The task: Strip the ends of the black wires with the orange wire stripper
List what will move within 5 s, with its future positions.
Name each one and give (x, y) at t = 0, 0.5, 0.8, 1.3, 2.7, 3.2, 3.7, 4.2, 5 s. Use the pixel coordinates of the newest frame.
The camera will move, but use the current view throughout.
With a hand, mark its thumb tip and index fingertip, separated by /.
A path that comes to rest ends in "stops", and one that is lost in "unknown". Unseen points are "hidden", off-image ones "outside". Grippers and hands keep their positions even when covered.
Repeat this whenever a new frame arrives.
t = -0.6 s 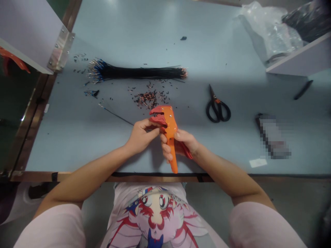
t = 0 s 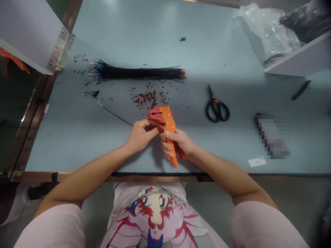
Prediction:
orange wire stripper: (168, 127) (173, 120) (175, 119) (171, 106) (167, 125) (168, 125) (169, 125) (171, 125) (171, 123)
single black wire: (126, 122) (120, 123) (110, 115) (103, 119) (120, 114) stops
left hand: (164, 128)/(164, 127) (152, 120)/(153, 120) (136, 109)/(139, 106) (134, 106)/(135, 106) (147, 115)/(150, 115) (148, 116)/(150, 116) (148, 116)/(149, 118) (148, 117)/(150, 119) (146, 116)/(148, 117)
right hand: (163, 132)/(166, 140) (174, 120)/(166, 128) (171, 121)/(167, 126) (167, 112)/(163, 111) (162, 137)/(161, 135) (162, 135)/(162, 135) (162, 136)/(165, 140) (163, 139)/(169, 145) (164, 131)/(172, 140)

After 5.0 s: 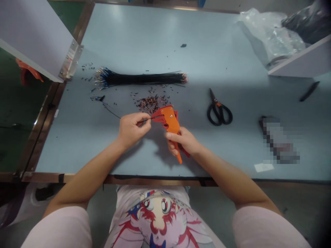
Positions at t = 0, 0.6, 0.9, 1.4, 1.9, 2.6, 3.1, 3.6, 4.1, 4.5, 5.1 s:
orange wire stripper: (172, 127) (174, 119) (170, 122) (171, 123) (170, 127) (170, 126) (171, 127) (171, 125) (173, 121) (172, 122) (171, 125)
single black wire: (123, 120) (115, 116) (95, 117) (123, 130) (124, 129) (122, 128) (122, 127) (122, 130) (116, 131) (120, 128) (121, 129)
left hand: (148, 120)/(150, 121) (139, 111)/(141, 111) (129, 110)/(130, 108) (149, 120)/(149, 121) (149, 118)/(150, 120) (150, 120)/(151, 122) (149, 121)/(149, 124) (148, 121)/(149, 122) (146, 121)/(147, 121) (148, 116)/(149, 116) (151, 118)/(150, 117)
right hand: (165, 134)/(173, 143) (178, 139)/(167, 124) (172, 138)/(162, 127) (172, 137)/(166, 132) (170, 139)/(164, 138) (169, 136)/(166, 140) (166, 135)/(170, 142) (169, 126)/(169, 136) (172, 123)/(169, 131) (172, 127)/(167, 132) (174, 134)/(166, 137)

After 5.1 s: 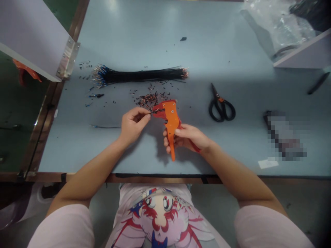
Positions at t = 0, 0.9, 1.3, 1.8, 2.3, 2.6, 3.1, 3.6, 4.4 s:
orange wire stripper: (172, 123) (171, 125) (171, 123) (194, 106) (170, 122) (169, 124) (170, 126) stops
single black wire: (121, 127) (121, 127) (121, 128) (112, 129) (117, 124) (123, 129) (131, 133) stops
left hand: (150, 116)/(150, 115) (148, 119)/(149, 122) (147, 119)/(148, 122) (139, 116)/(138, 118) (146, 114)/(147, 115) (152, 120)/(153, 121) (160, 125)/(161, 126) (163, 127)/(164, 127) (166, 127)/(164, 127)
right hand: (174, 132)/(166, 135) (167, 132)/(169, 140) (170, 123)/(171, 136) (187, 105)/(184, 119) (169, 126)/(165, 133) (168, 130)/(162, 134) (172, 138)/(164, 136) (171, 135)/(168, 140) (168, 131)/(169, 139)

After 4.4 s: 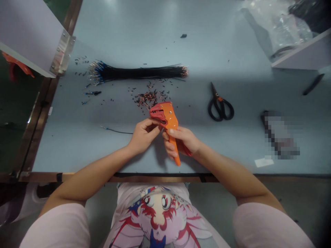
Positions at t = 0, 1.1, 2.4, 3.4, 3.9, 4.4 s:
orange wire stripper: (171, 125) (175, 117) (172, 116) stops
single black wire: (131, 134) (103, 110) (117, 112) (65, 104) (70, 104) (69, 101)
left hand: (165, 126)/(164, 126) (131, 99)/(130, 99) (139, 106)/(140, 104) (88, 90)/(86, 86) (100, 93)/(97, 94) (102, 93)/(100, 89)
right hand: (168, 130)/(169, 139) (176, 118)/(167, 126) (172, 117)/(166, 124) (171, 118)/(164, 125) stops

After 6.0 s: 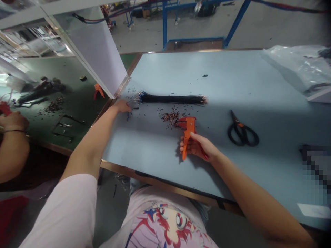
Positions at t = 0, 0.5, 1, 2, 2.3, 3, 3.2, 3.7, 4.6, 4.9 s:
orange wire stripper: (189, 132) (189, 133) (189, 132) (190, 132) (190, 132) (190, 132) (191, 133) (197, 130) (194, 132) (194, 132)
single black wire: (127, 113) (127, 116) (129, 112) (145, 129) (147, 138) (153, 137) (152, 137) (158, 131) (153, 140) (151, 138)
left hand: (130, 108)/(129, 108) (127, 120)/(127, 117) (137, 114)/(137, 109) (175, 140)/(176, 130) (178, 143)/(181, 133) (177, 143)/(180, 134) (175, 143)/(175, 141) (157, 131)/(156, 132) (175, 144)/(174, 144) (176, 140)/(178, 141)
right hand: (188, 134)/(182, 139) (189, 133)/(182, 138) (189, 134)/(182, 139) (183, 140)/(183, 136) (179, 142)/(180, 137) (179, 143)/(180, 139) (181, 143)/(183, 138) (188, 138)/(190, 134) (184, 143)/(186, 137) (185, 142)/(186, 137)

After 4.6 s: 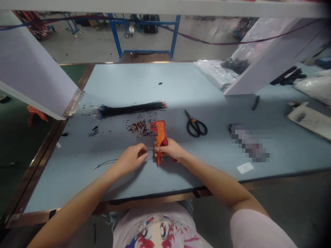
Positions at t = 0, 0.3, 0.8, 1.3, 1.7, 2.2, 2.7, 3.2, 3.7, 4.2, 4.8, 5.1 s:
orange wire stripper: (161, 138) (161, 137) (157, 141) (155, 145) (155, 145) (155, 146) (155, 146) (155, 146) (156, 146) (155, 147) (156, 144) (163, 135)
single black wire: (124, 158) (121, 157) (112, 155) (113, 156) (113, 154) (113, 154) (113, 153) (113, 153) (112, 153) (112, 153) (113, 153) (107, 156)
left hand: (148, 154)/(147, 155) (147, 150)/(150, 150) (134, 138)/(134, 139) (135, 140)/(136, 142) (135, 141)/(136, 142) (135, 142)/(136, 143) (136, 143)/(136, 144) (136, 143)/(138, 142) (137, 144)/(139, 142) (136, 144)/(138, 143) (135, 142)/(138, 141) (130, 136)/(130, 136)
right hand: (155, 151)/(157, 144) (156, 149)/(157, 144) (156, 151)/(153, 148) (153, 157)/(151, 155) (152, 159)/(151, 156) (151, 161)/(150, 157) (151, 160)/(151, 157) (152, 158)/(151, 158) (153, 158)/(153, 159) (151, 158)/(155, 161) (154, 148)/(159, 155) (161, 137)/(162, 142)

